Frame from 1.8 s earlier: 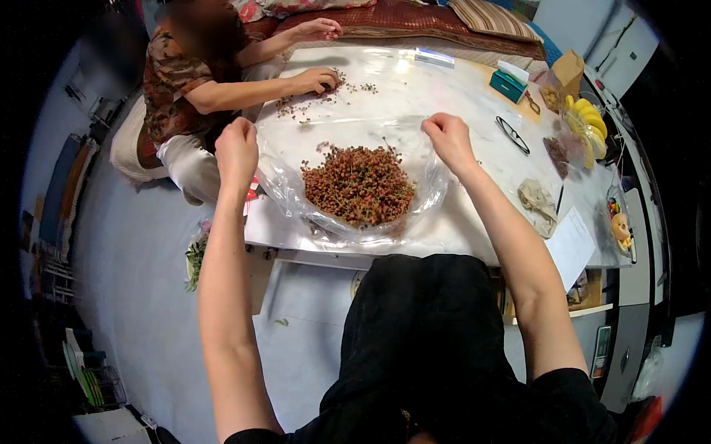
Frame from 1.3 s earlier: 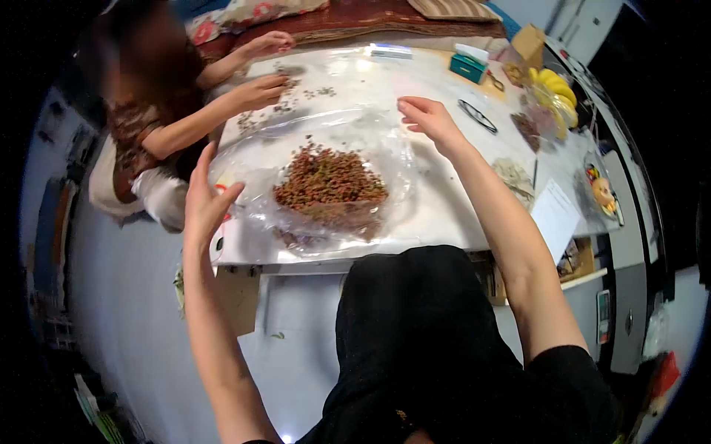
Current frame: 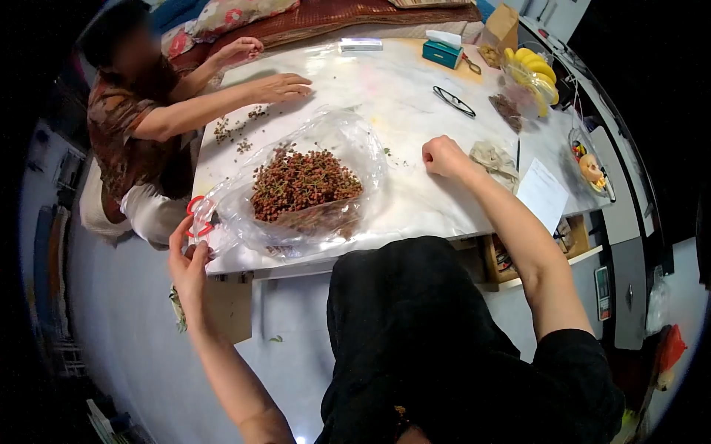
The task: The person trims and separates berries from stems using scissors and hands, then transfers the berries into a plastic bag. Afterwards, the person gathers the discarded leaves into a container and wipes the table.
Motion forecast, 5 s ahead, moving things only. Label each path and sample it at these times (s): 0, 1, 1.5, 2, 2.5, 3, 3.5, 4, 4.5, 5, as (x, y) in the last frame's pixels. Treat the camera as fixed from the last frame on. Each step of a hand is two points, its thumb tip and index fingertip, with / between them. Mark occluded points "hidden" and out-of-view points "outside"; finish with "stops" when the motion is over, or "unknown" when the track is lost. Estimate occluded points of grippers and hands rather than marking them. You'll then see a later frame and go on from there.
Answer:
clear plastic bag of berries: (303, 189) (304, 187) (305, 185) (285, 159) (321, 70) (334, 100) stops
left hand: (203, 245)/(190, 218) (208, 250)/(195, 227) (214, 234)/(193, 214) (150, 202)/(132, 149) (200, 92)/(204, 43) (244, 112)/(241, 96) (335, 179)/(338, 164) (315, 153)/(318, 144) (266, 115)/(262, 103) (240, 215)/(240, 208)
right hand: (429, 161)/(428, 161) (394, 151)/(391, 148) (347, 128)/(352, 106) (330, 45)/(325, 44) (387, 1)/outside (393, 51)/(397, 41) (368, 145)/(366, 143) (365, 112)/(364, 109) (347, 142)/(342, 139) (337, 151)/(337, 149)

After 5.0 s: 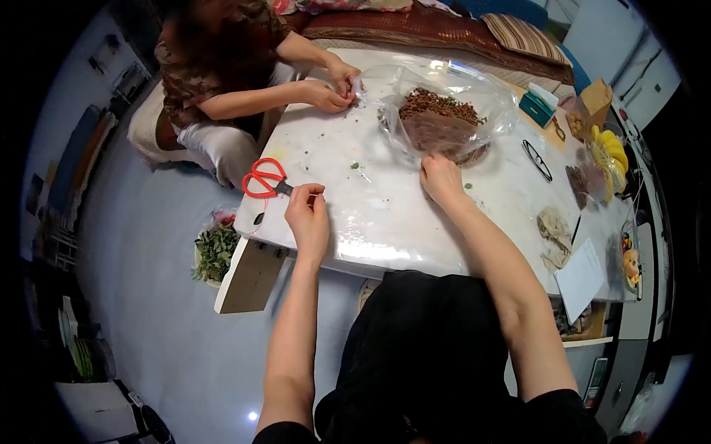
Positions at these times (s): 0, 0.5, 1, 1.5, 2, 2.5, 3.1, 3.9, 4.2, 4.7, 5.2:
beige wiping rag: (554, 234) (554, 234) (554, 234) (554, 234) (554, 234) (555, 235) (418, 184) (390, 182) stops
left hand: (316, 195)/(319, 188) (309, 167)/(309, 160) (325, 147)/(326, 145) (460, 193)/(467, 173) (454, 381)/(465, 365) (421, 383)/(428, 367) (389, 367)/(390, 349) (392, 366)/(391, 349) (394, 360)/(393, 344) (379, 308)/(378, 281) (404, 107)/(363, 101)
right hand: (427, 169)/(427, 168) (475, 120)/(475, 105) (475, 253)/(472, 244) (458, 330)/(459, 313) (481, 401)/(483, 396) (528, 236)/(540, 215) (384, 182)/(378, 172) (408, 190)/(409, 182) (408, 173)/(405, 165) (480, 149)/(483, 148) (482, 110)/(495, 109)

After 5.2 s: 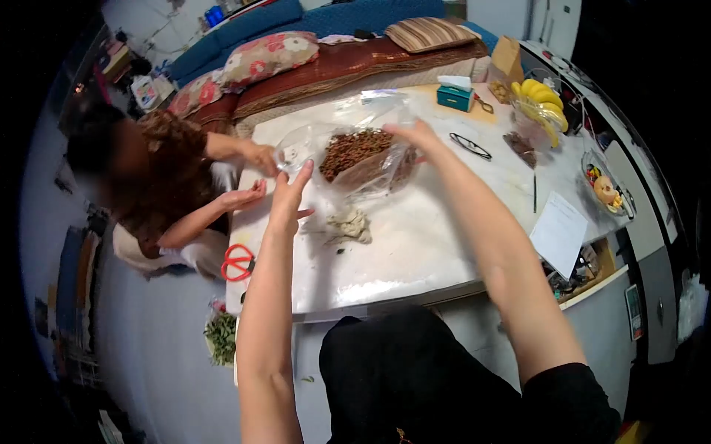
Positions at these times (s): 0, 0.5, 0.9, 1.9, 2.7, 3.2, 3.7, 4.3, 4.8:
clear plastic bag of berries: (361, 155) (360, 151) (375, 114) (403, 132) stops
red-handled scissors: (244, 264) (244, 264) (244, 264) (244, 264) (246, 265) (377, 193) (427, 202) stops
beige wiping rag: (342, 226) (342, 226) (342, 226) (324, 231) (312, 225) (468, 204) (458, 222) (464, 232) (417, 185)
left hand: (312, 165)/(286, 171) (340, 108)/(347, 99) (319, 164)/(316, 150) (260, 271)/(254, 259) (243, 276)/(247, 261) (376, 209)/(379, 193) (373, 218)/(373, 211) (393, 233)/(397, 224) (358, 255)/(354, 236)
right hand: (388, 130)/(405, 121) (344, 115)/(339, 95) (362, 63)/(361, 65) (334, 225)/(328, 220) (325, 219)/(316, 215) (474, 227)/(471, 215) (468, 243)/(462, 231) (481, 238)/(476, 227) (428, 180)/(417, 170)

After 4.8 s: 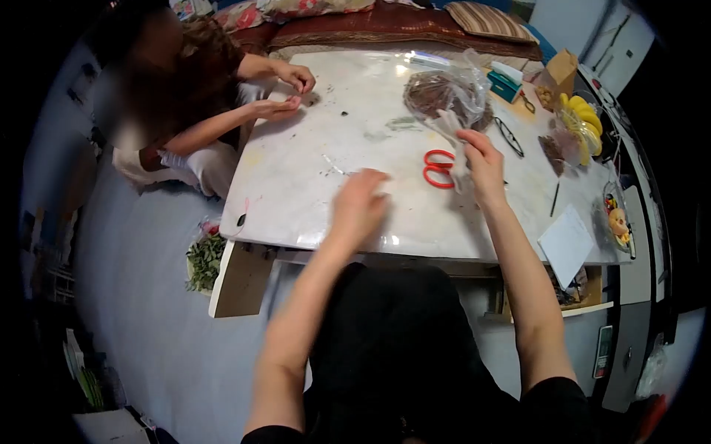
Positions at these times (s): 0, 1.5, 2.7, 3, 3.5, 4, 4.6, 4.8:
beige wiping rag: (455, 150) (340, 74) (340, 82) (334, 87) (268, 140) (333, 153) (348, 160) (347, 162)
white cabinet door: (239, 280) (239, 280) (239, 280) (239, 280) (239, 280) (230, 282) (273, 263) (281, 252)
left hand: (381, 199)/(383, 179) (242, 205)/(231, 194) unknown
right hand: (471, 147)/(462, 135) (349, 82)/(338, 75) (356, 91)/(344, 86) (347, 93)/(337, 86) (299, 143)/(280, 143) (360, 153)/(340, 145) (372, 164)/(356, 155) (371, 164)/(357, 154)

